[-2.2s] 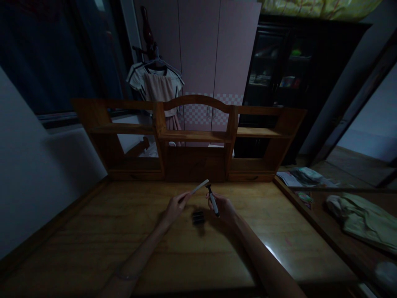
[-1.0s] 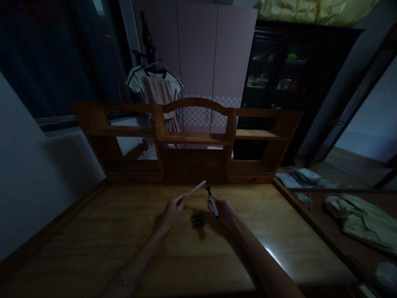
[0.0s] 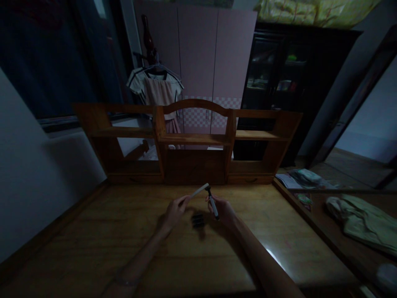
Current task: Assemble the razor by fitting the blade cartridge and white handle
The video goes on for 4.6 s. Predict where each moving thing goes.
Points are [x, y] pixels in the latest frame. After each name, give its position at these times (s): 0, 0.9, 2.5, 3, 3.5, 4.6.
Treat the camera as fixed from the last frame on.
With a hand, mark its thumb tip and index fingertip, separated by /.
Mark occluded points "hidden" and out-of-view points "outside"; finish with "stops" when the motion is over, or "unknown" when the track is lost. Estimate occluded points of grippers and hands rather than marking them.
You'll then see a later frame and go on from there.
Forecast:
white and black razor handle: [213, 204] [213, 204] [214, 195] stops
right hand: [214, 196]/[208, 200] [213, 196]/[209, 200] [214, 196]/[211, 192] stops

